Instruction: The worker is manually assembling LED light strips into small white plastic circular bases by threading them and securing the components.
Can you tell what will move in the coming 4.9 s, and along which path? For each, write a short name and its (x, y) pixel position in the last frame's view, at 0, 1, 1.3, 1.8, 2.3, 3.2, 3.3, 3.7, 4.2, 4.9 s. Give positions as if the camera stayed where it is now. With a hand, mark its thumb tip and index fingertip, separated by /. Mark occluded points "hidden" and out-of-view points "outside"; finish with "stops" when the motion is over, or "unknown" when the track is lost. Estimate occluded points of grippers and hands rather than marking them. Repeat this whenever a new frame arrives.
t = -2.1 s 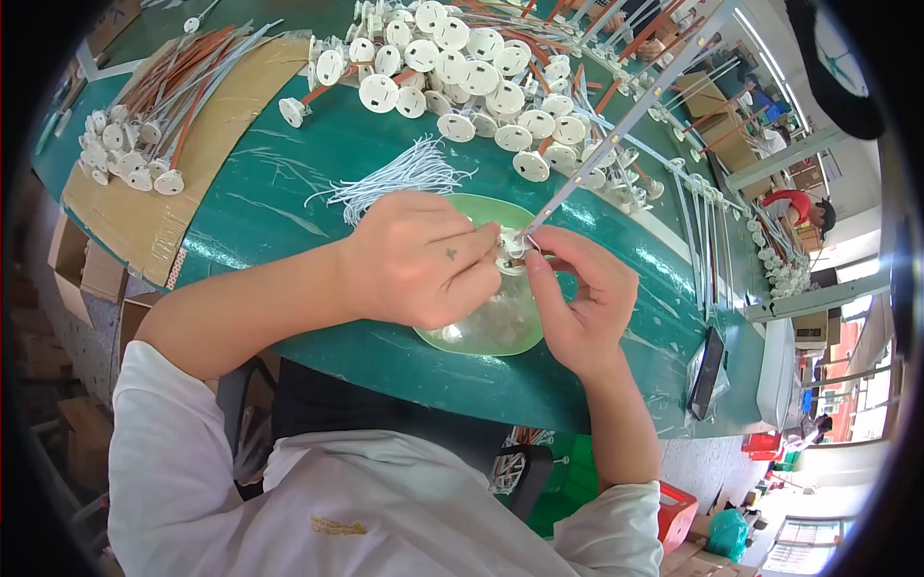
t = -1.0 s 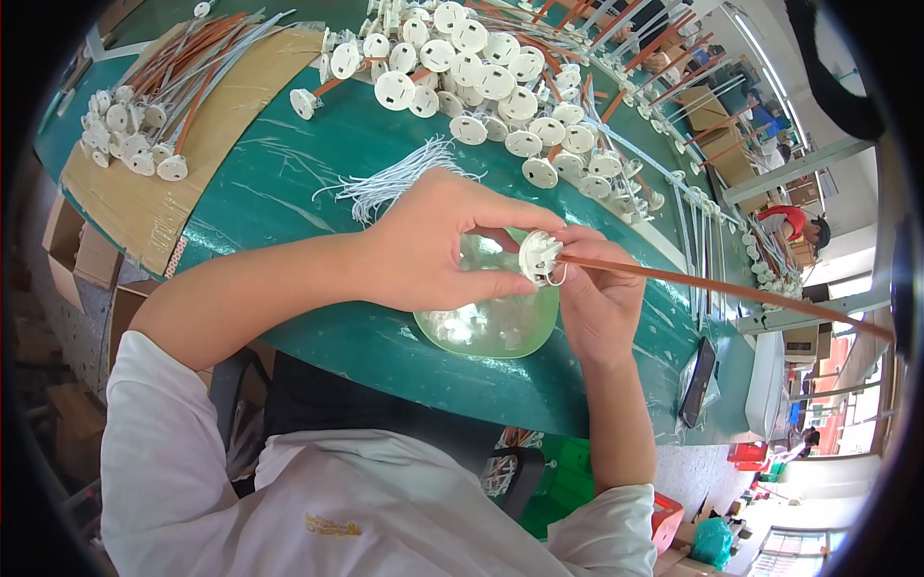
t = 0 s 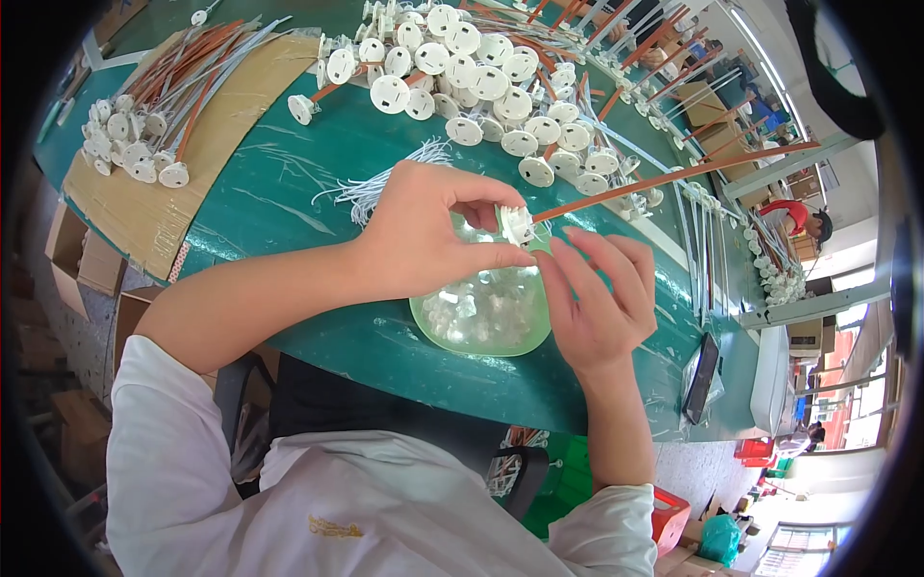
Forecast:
left hand: (527, 261)/(519, 209) (508, 272)/(523, 219) (506, 265)/(519, 214) (504, 258)/(519, 209) (501, 259)/(519, 211) (510, 263)/(513, 210) (510, 261)/(510, 210) (510, 259)/(510, 210) (518, 263)/(513, 212) (510, 258)/(512, 209)
right hand: (561, 257)/(564, 244) (564, 256)/(566, 254) (565, 264)/(577, 258) (544, 259)/(545, 242) (544, 256)/(546, 247) (571, 262)/(572, 262) (559, 259)/(563, 255) (538, 253)/(543, 242) (547, 256)/(549, 247) (536, 258)/(541, 237)

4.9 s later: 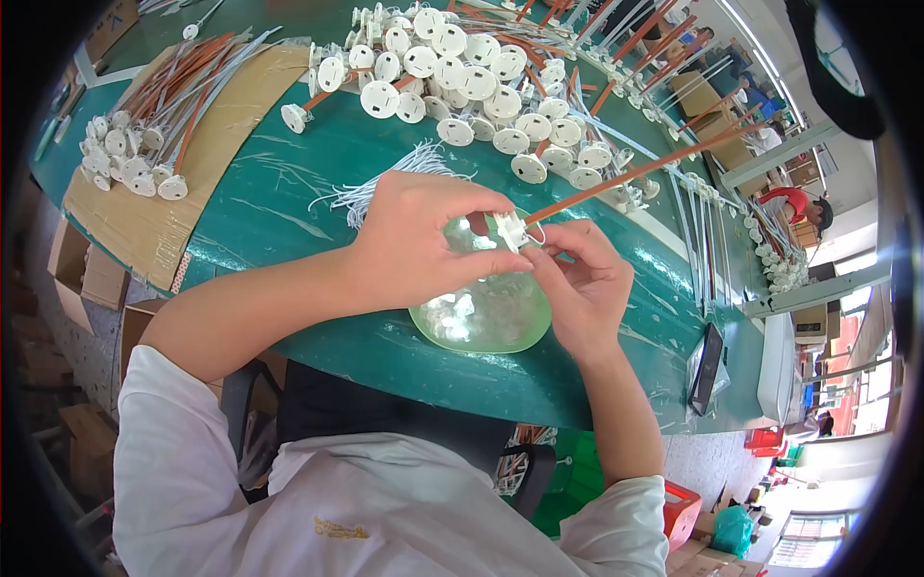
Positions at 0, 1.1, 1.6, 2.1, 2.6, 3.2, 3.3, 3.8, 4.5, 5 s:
LED strip with white round base: (511, 231) (503, 216) (493, 195) (495, 203) (486, 189) (494, 220) (492, 225) (496, 271) (499, 274) (506, 177)
left hand: (506, 256)/(505, 207) (502, 241)/(511, 196) (492, 228)/(490, 183) (474, 215)/(508, 176) (471, 212)/(502, 174) (474, 241)/(513, 202) (473, 246)/(513, 210) (473, 291)/(519, 256) (473, 291)/(521, 260) (484, 138)/(513, 158)
right hand: (531, 255)/(536, 234) (644, 216)/(639, 208) (619, 219)/(614, 216) (678, 229)/(672, 227) (759, 226)/(756, 223) (576, 256)/(564, 240) (572, 260)/(557, 251) (516, 297)/(514, 292) (567, 237)/(556, 251) (580, 219)/(590, 199)

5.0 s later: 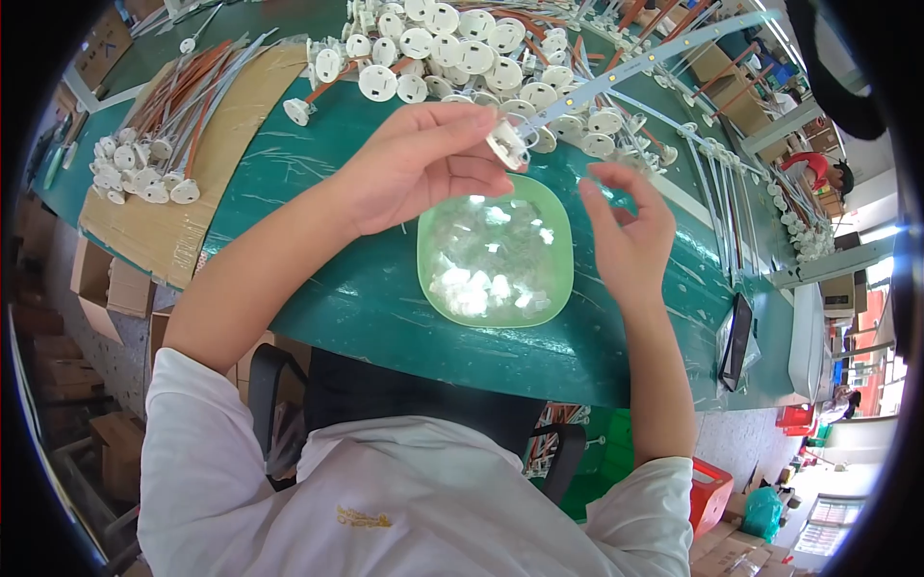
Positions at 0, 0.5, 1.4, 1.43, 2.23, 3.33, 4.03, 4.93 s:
LED strip with white round base: (508, 146) (506, 144) (545, 188) (546, 187) (562, 218) (558, 227) (570, 216) hidden
left hand: (480, 108)/(515, 127) (486, 118)/(505, 144) (491, 196)/(530, 151) (492, 198)/(531, 153) (511, 237)/(533, 183) (508, 242)/(542, 194) (515, 224)/(527, 177) (137, 146)/(123, 130)
right hand: (591, 185)/(600, 164) (498, 299)/(488, 266) (526, 247)/(519, 241) (527, 244)/(522, 238) (532, 253)/(539, 240) (533, 258)/(540, 248) (551, 243)/(555, 238) (569, 180)/(581, 181)

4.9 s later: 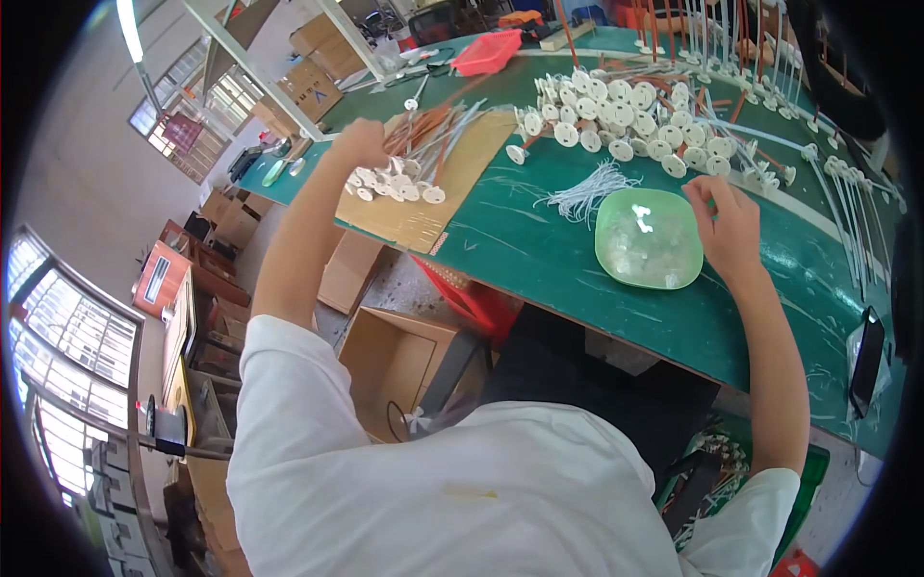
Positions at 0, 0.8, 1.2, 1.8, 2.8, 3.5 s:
left hand: (391, 163)/(377, 150) (404, 109)/(382, 101) outside outside outside (451, 288)/(450, 290)
right hand: (696, 191)/(704, 190) (685, 210)/(693, 207) (686, 206)/(694, 205) (683, 211)/(692, 213) (685, 211)/(694, 214) (679, 217)/(688, 220)

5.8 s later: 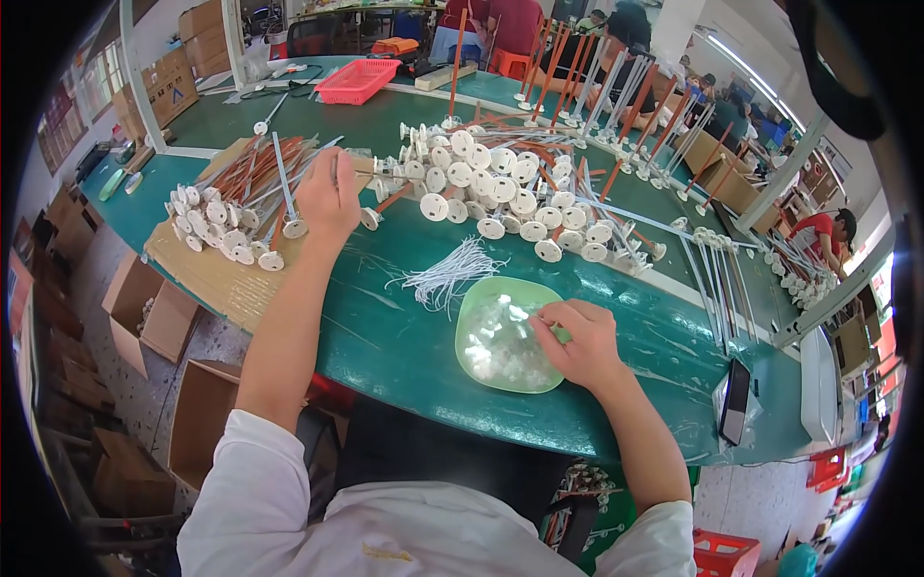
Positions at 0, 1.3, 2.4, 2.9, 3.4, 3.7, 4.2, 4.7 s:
LED strip with white round base: hidden (262, 175) (508, 248) (526, 320) (529, 317) (534, 323) (539, 339) (536, 351)
left hand: (347, 155)/(347, 151) (253, 168)/(266, 175) (516, 252)/(505, 232) (527, 325)/(532, 304) (526, 329)/(549, 298) (523, 322)/(538, 305) (520, 330)/(533, 331) (514, 335)/(527, 339)
right hand: (541, 322)/(552, 322) (540, 320)/(551, 320) (558, 308)/(567, 296) (544, 327)/(548, 312) (548, 327)/(552, 315) (545, 329)/(555, 318) (546, 345)/(559, 333) (544, 352)/(552, 339)

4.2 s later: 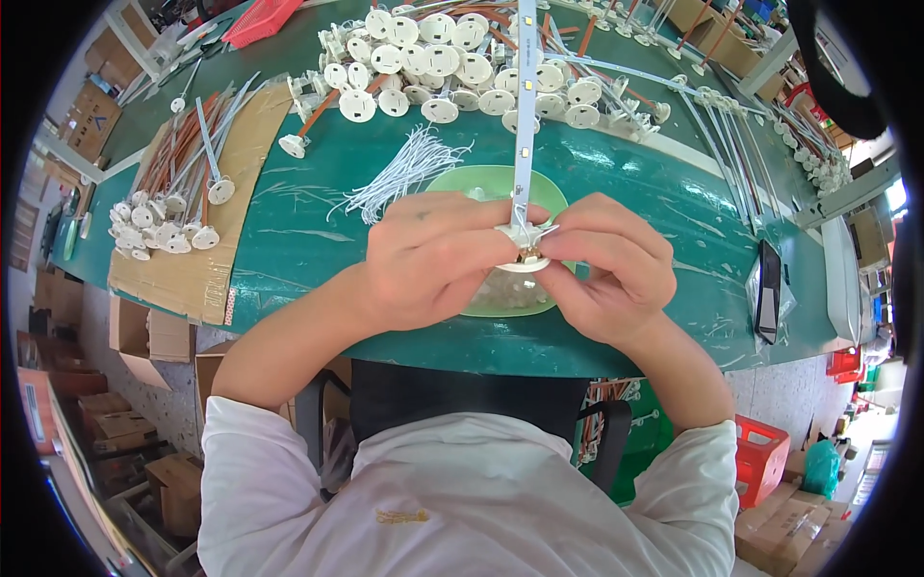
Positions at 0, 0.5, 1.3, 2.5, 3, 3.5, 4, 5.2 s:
LED strip with white round base: (523, 252) (521, 272) (519, 255) (514, 236) (508, 218) (500, 204) (504, 218) (485, 174)
left hand: (495, 242)/(510, 245) (488, 252)/(502, 259) (494, 249)/(511, 251) (512, 248)/(513, 217) (512, 227)/(510, 202) (485, 201)/(515, 152) (491, 223)/(527, 163) (463, 198)/(522, 184)
right hand: (536, 256)/(550, 241) (533, 268)/(540, 254) (540, 257)/(539, 243) (541, 242)/(546, 225) (537, 224)/(539, 209) (517, 263)/(514, 243) (520, 291)/(513, 274) (516, 266)/(513, 259)

